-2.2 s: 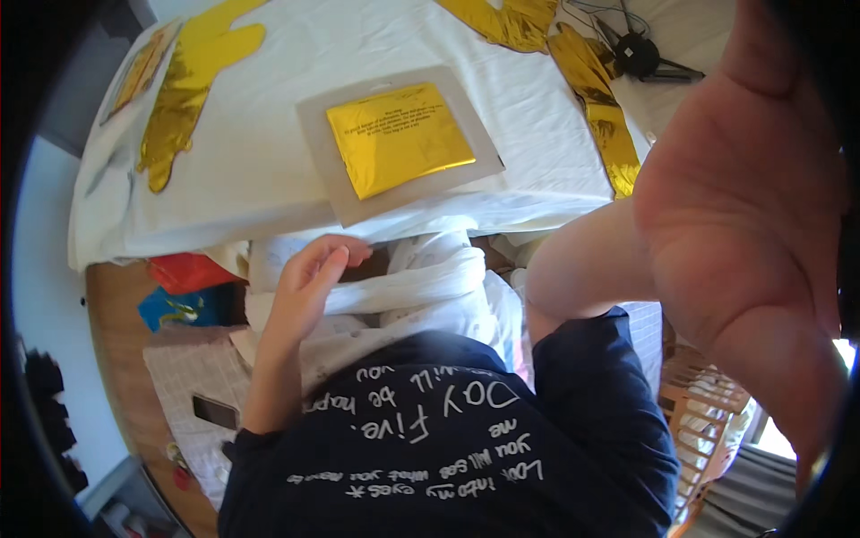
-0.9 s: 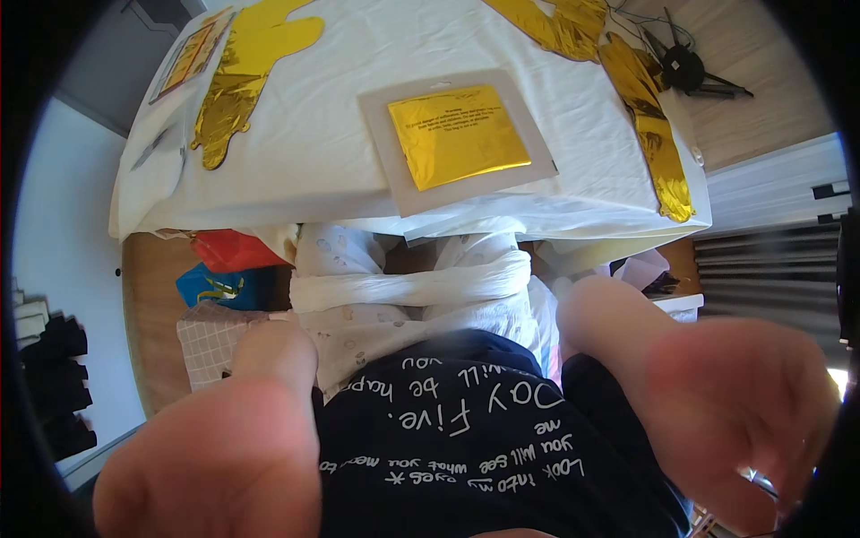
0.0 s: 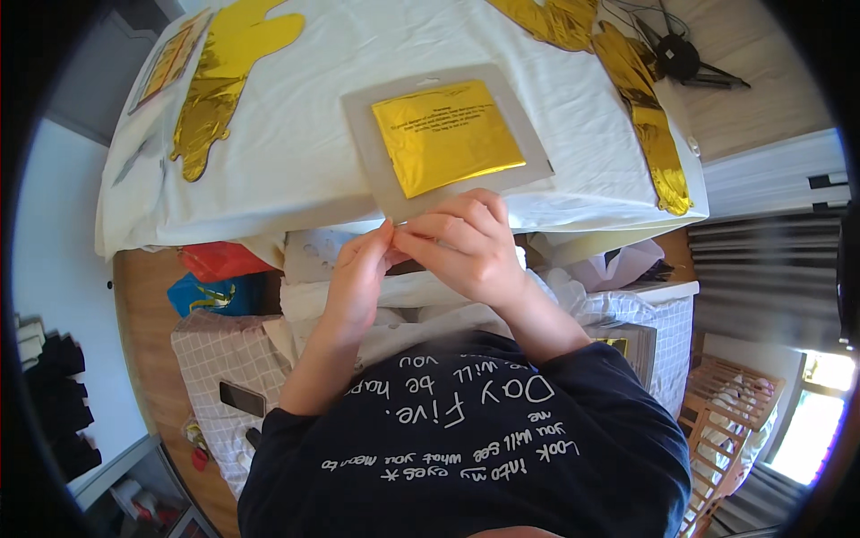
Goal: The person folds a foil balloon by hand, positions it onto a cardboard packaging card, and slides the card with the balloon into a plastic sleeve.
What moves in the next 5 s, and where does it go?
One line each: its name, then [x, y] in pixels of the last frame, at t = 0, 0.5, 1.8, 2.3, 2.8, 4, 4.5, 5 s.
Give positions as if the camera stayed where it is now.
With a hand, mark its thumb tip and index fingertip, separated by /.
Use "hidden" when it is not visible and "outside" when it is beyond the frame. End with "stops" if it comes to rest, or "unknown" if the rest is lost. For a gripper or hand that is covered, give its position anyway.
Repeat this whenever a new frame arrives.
gold foil balloon on card in plastic sleeve: [446, 137] [443, 141] [441, 152] [440, 156] [476, 146] [451, 161] stops
left hand: [382, 225]/[415, 230] [357, 222]/[394, 230] [379, 233]/[380, 213] [376, 238]/[374, 225] [364, 238]/[340, 190] [374, 236]/[365, 239] [372, 231]/[358, 243] [366, 225]/[350, 238]
right hand: [418, 253]/[404, 241] [700, 213]/[698, 209] [521, 223]/[518, 211] [529, 220]/[527, 216] [558, 216]/[559, 217] [537, 226]/[541, 230] [539, 227]/[547, 229] [539, 222]/[550, 231]

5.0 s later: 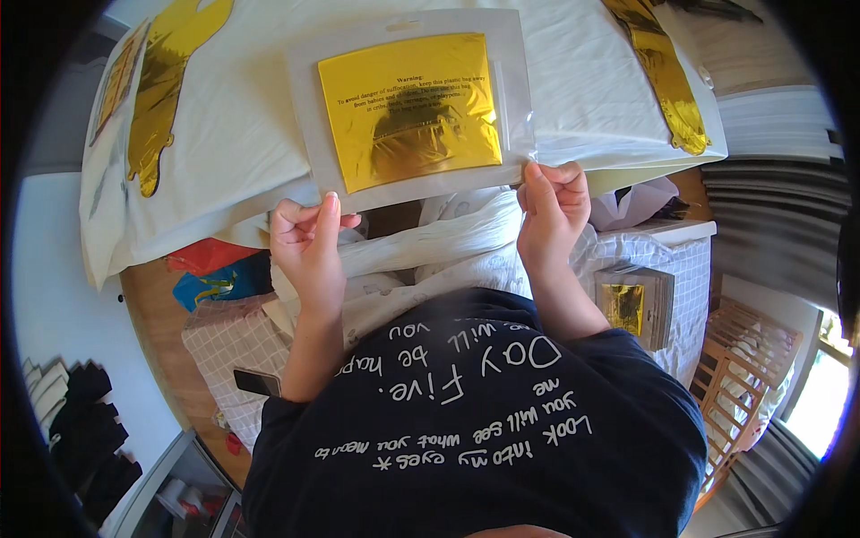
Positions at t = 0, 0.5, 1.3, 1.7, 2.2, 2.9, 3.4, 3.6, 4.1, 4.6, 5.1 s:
gold foil balloon on card in plastic sleeve: [410, 110] [408, 117] [415, 139] [417, 135] [401, 130] [427, 122] [415, 123] [417, 124] [410, 131] [415, 141] [416, 124]
thin clear adhesive backing strip: hidden hidden hidden hidden hidden hidden hidden hidden [436, 228] [367, 242] [206, 242]
left hand: [329, 198]/[315, 215] [319, 201]/[302, 204] [291, 245]/[360, 212] [433, 196]/[434, 175] [405, 181]/[410, 188] [343, 200]/[365, 190] [482, 243]/[487, 240] [474, 249]/[489, 243] [446, 229]/[452, 227] [325, 220]/[327, 210] [193, 252]/[191, 250]
right hand: [531, 167]/[544, 176] [533, 168]/[547, 179] [570, 197]/[500, 189] [447, 192]/[438, 185] [485, 170]/[481, 166] [543, 158]/[527, 171] [512, 182]/[499, 203] [500, 190]/[496, 191] [505, 195]/[484, 197] [502, 204]/[491, 181] [523, 180]/[493, 185]

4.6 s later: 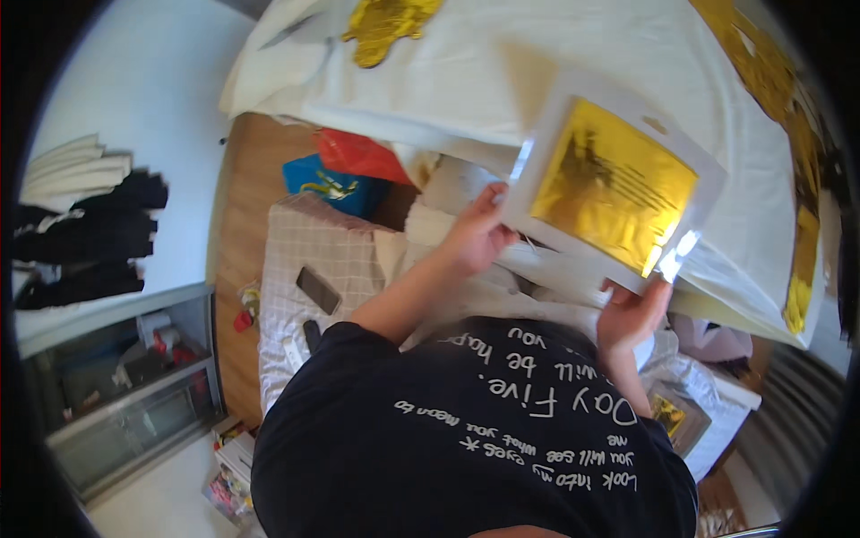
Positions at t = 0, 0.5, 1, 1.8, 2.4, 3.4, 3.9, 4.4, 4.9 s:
gold foil balloon on card in plastic sleeve: [614, 186] [624, 173] [624, 181] [624, 182] [619, 180] [618, 182] [618, 182] [618, 183] [583, 214]
thin clear adhesive backing strip: [524, 241] [360, 144] [346, 154] hidden hidden hidden hidden hidden hidden
left hand: [499, 198]/[505, 191] [342, 144]/[341, 141] [340, 160]/[337, 157] [374, 160]/[359, 152] [374, 171]/[353, 162] [382, 166]/[352, 161] [380, 160]/[352, 161] [383, 159]/[330, 132] [364, 149]/[354, 152]
right hand: [652, 282]/[650, 257] [678, 274]/[654, 262] [679, 279]/[653, 265] [672, 279]/[653, 262] stops

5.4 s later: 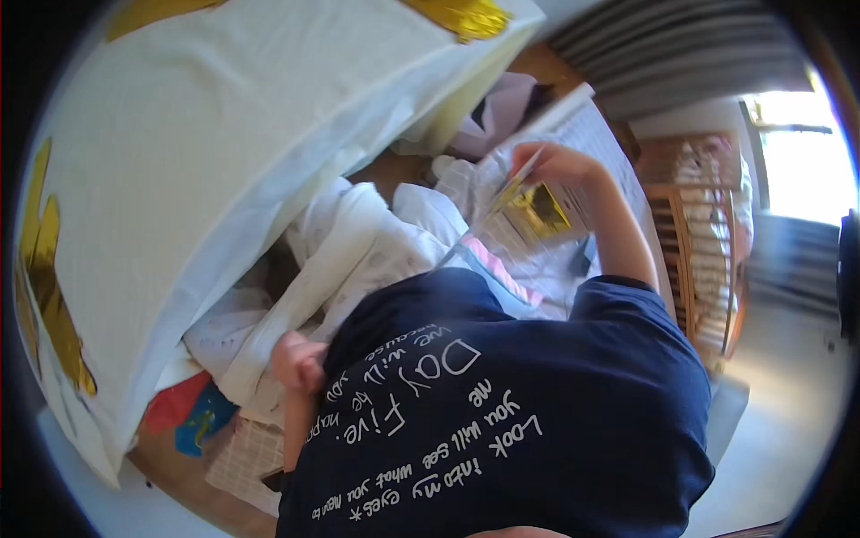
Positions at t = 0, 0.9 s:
gold foil balloon on card in plastic sleeve: [511, 191] [544, 206]
left hand: [302, 354]/[311, 347] [329, 318]/[340, 324]
right hand: [528, 184]/[515, 174] [587, 225]/[579, 225]

